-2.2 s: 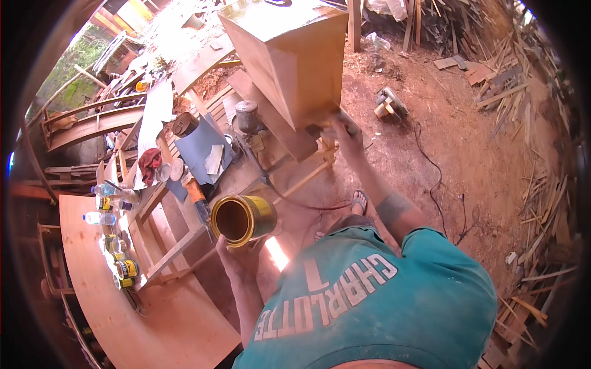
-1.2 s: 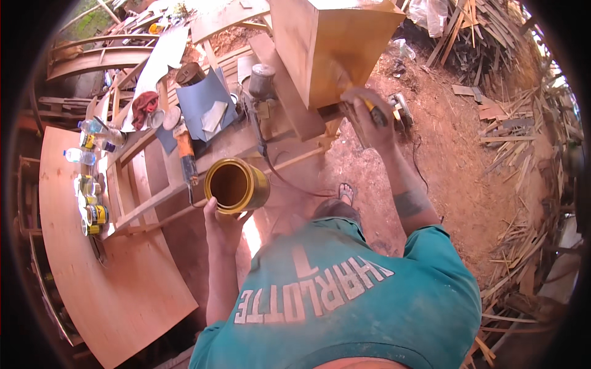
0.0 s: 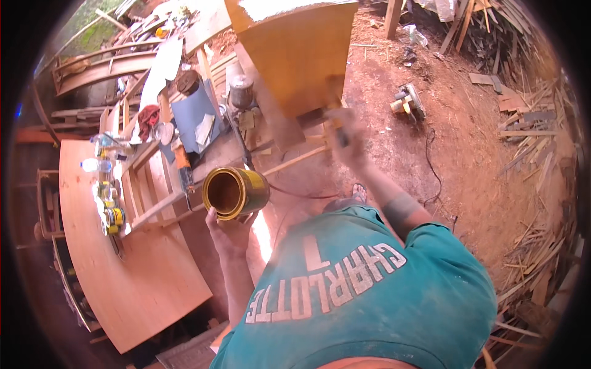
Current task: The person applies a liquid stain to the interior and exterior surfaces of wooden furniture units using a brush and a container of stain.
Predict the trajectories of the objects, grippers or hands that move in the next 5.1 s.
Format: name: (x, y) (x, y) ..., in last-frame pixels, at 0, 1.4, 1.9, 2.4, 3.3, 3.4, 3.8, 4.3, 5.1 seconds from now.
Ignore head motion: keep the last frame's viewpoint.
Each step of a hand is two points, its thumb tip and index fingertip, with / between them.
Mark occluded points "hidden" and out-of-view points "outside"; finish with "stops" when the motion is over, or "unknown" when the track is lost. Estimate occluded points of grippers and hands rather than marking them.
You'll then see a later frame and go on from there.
yellow and green stain can: (235, 193) (206, 195) (212, 198) (284, 180) (397, 58) (385, 46) (346, 15) (317, 10) (371, 32)
paintbrush with yellow and black handle: (337, 113) (328, 127) (286, 148) (409, 112) (449, 37) (429, 18) outside outside outside
left hand: (210, 208)/(226, 189) (181, 204)/(201, 187) (190, 207)/(212, 193) (260, 186)/(278, 171) (389, 57)/(385, 60) (379, 45)/(370, 49) (343, 13)/(326, 28) (321, 11)/(313, 24) (388, 24)/(373, 41)
right hand: (330, 128)/(328, 121) (322, 128)/(325, 123) (291, 145)/(292, 140) (411, 118)/(408, 111) (459, 43)/(453, 36) (439, 23)/(433, 17) outside outside outside/(268, 1)

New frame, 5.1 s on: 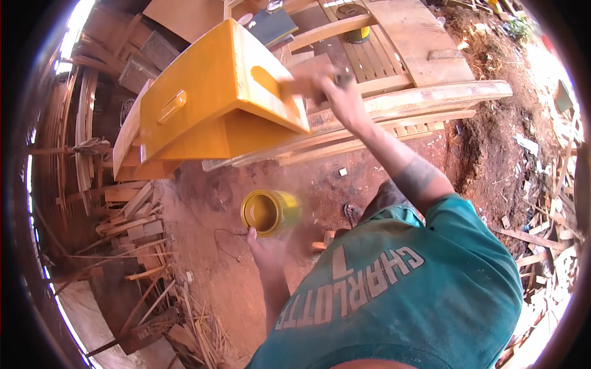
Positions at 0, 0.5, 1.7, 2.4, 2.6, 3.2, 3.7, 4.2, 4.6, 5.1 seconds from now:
yellow and green stain can: (270, 212) (280, 217) (286, 235) (298, 247) stops
paintbrush with yellow and black handle: (316, 85) (284, 46) (287, 106) (273, 41) (293, 122) (316, 95) (306, 93) (321, 99) (327, 117) (317, 70)
left hand: (248, 229)/(263, 210) (262, 239)/(272, 218) (273, 260)/(277, 240) (288, 274)/(291, 255) (288, 272)/(293, 253) (288, 275)/(291, 254) stops
right hand: (316, 78)/(310, 85) (292, 50)/(282, 51) (296, 109)/(287, 94) (279, 60)/(274, 48) (313, 130)/(301, 123) (329, 93)/(318, 96) (326, 86)/(312, 91) (324, 92)/(320, 98) (325, 105)/(321, 110) (319, 70)/(318, 77)

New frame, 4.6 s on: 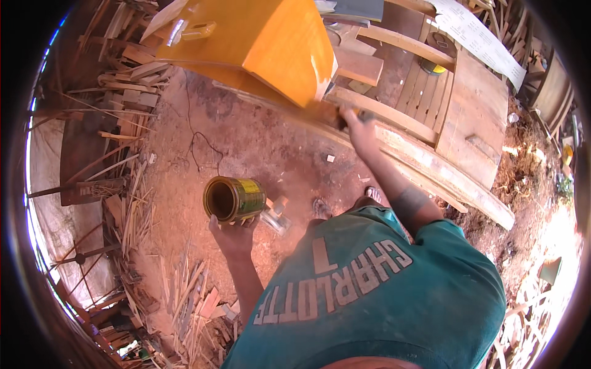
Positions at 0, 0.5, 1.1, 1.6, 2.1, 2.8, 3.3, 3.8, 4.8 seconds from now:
yellow and green stain can: (234, 198) (236, 199) (236, 206) (237, 204) (236, 200) (241, 197) (243, 195) (251, 195) (245, 154)
paintbrush with yellow and black handle: (337, 115) (365, 68) (341, 109) (350, 80) (347, 78) (350, 75) (349, 72) (346, 58) (226, 155)
left hand: (211, 214)/(227, 198) (213, 216)/(229, 200) (213, 221)/(229, 206) (213, 219)/(228, 202) (214, 214)/(230, 198) (217, 212)/(234, 195) (218, 210)/(235, 193) (228, 212)/(241, 196) (228, 157)/(236, 147)
right hand: (343, 104)/(338, 106) (367, 70)/(361, 75) (347, 95)/(343, 99) (353, 74)/(349, 78) (348, 75)/(347, 72) (352, 68)/(349, 68) (348, 73)/(345, 68) (354, 63)/(345, 60) (220, 159)/(226, 155)

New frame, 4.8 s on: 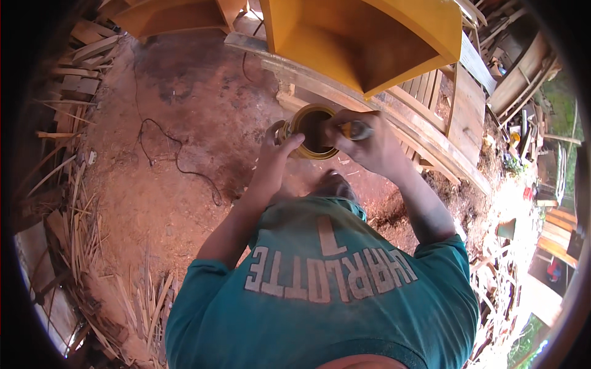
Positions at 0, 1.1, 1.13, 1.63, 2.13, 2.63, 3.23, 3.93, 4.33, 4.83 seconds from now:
yellow and green stain can: (314, 132) (266, 89) (264, 87) (227, 76) (201, 80) (204, 79) (209, 76) (200, 82) stops
paintbrush with yellow and black handle: (344, 130) (322, 116) (319, 117) (363, 30) (387, 4) (398, 20) outside (393, 24) (395, 14) outside
left hand: (299, 134)/(286, 124) (253, 86)/(263, 83) (247, 81)/(258, 79) (215, 58)/(237, 67) (188, 60)/(210, 66) (189, 59)/(212, 66) (187, 64)/(214, 67) (181, 72)/(205, 70) (181, 75)/(203, 72) (185, 74)/(209, 75)
right hand: (334, 135)/(336, 130) (327, 139)/(333, 121) (321, 136)/(328, 118) (355, 44)/(349, 38) (379, 1)/outside (389, 18)/(384, 8) (313, 13)/(308, 9) (369, 31)/(361, 24) (383, 18)/(371, 7) outside

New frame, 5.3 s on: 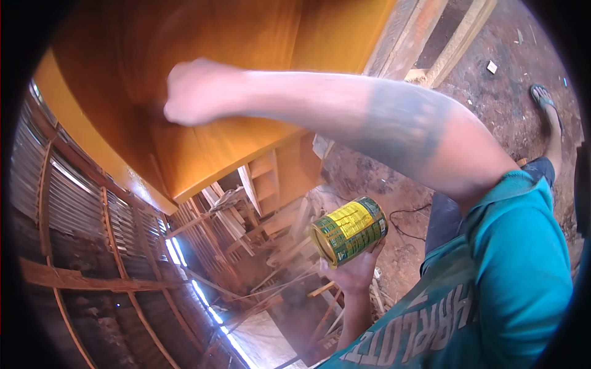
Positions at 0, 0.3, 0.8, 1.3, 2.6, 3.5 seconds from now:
yellow and green stain can: (349, 231) (350, 236) (353, 236) (351, 236) (378, 233) (330, 237)
paintbrush with yellow and black handle: (163, 109) (165, 121) (170, 144) (177, 170) (440, 160) (319, 203)
left hand: (317, 251)/(343, 217) (321, 252)/(346, 220) (337, 247)/(350, 220) (321, 259)/(343, 222) (367, 256)/(377, 226) (323, 249)/(330, 236)
right hand: (178, 112)/(193, 112) (185, 133)/(196, 127) (191, 130)/(193, 125) (216, 172)/(219, 170) (463, 166)/(454, 152) (325, 213)/(325, 201)

